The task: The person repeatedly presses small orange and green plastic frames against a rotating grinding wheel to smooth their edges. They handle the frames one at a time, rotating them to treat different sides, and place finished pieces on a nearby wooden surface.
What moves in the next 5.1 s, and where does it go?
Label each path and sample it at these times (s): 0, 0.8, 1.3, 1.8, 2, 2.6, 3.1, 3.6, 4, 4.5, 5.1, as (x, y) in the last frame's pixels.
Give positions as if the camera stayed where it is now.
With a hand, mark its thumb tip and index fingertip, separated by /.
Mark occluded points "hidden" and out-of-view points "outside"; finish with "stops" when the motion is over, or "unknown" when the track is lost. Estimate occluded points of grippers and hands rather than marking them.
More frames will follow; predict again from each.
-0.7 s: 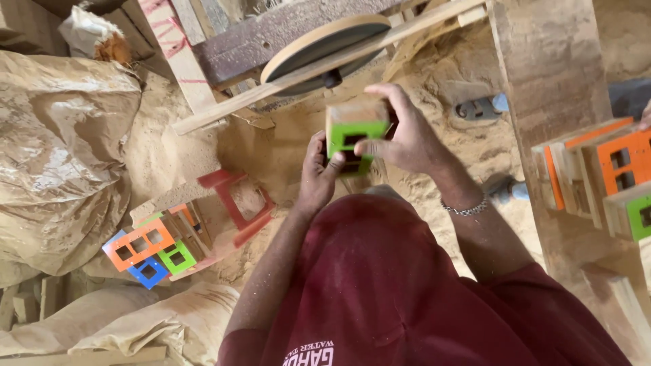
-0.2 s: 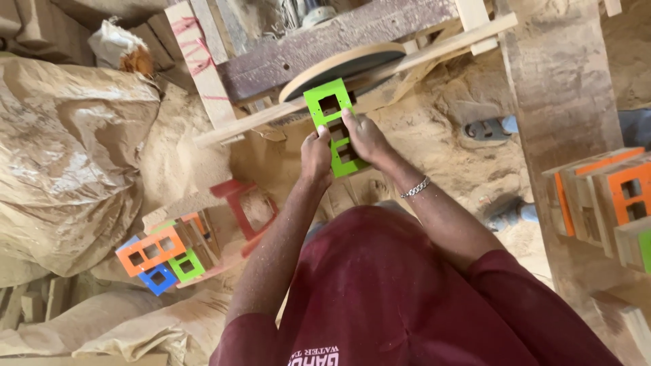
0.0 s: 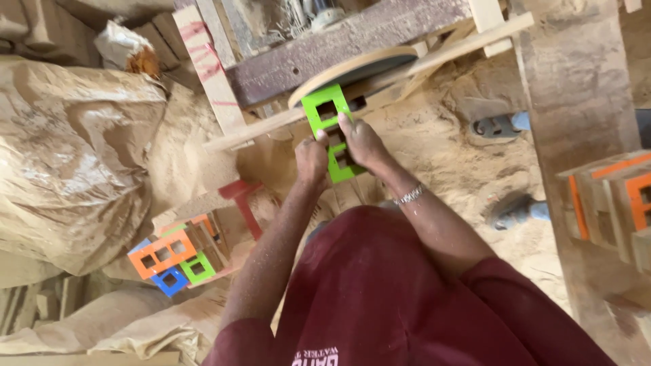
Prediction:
wooden frame with green three-window face: (333, 132) (405, 106) (415, 129) (400, 146) (386, 153) (331, 114) (366, 102) (419, 69) (455, 107) (425, 146) (404, 122)
left hand: (324, 131)/(332, 132) (396, 104)/(394, 108) (397, 140)/(411, 132) (382, 159)/(389, 141) (363, 161)/(362, 143) (324, 129)/(315, 113) (349, 116)/(357, 109) (399, 80)/(405, 77) (386, 118)/(398, 128) (379, 133)/(394, 142) (377, 135)/(377, 125)
right hand: (344, 112)/(340, 136) (419, 85)/(407, 104) (454, 133)/(439, 130) (434, 181)/(433, 154) (420, 174)/(418, 150) (362, 104)/(355, 115) (409, 84)/(396, 112) (466, 59)/(455, 66) (464, 119)/(470, 112) (457, 167)/(466, 135) (447, 131)/(426, 129)

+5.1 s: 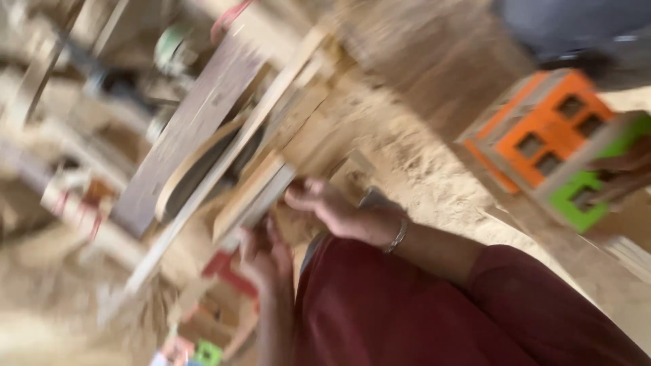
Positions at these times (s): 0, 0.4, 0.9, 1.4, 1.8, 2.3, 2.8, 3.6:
wooden frame with green three-window face: (254, 201) (203, 206) (187, 200) (212, 163) (245, 113) (458, 135) (606, 90) hidden
left hand: (238, 230)/(239, 215) (195, 230)/(203, 221) (184, 212)/(192, 205) (214, 174)/(225, 169) (240, 120)/(247, 115) (317, 180)/(325, 180) (307, 207)/(308, 206) (135, 322)/(157, 287)
right hand: (289, 190)/(283, 185) (228, 178)/(227, 186) (199, 179)/(205, 189) (225, 143)/(230, 151) (261, 82)/(258, 91) (456, 173)/(470, 151) (589, 143)/(583, 125) (178, 306)/(190, 304)

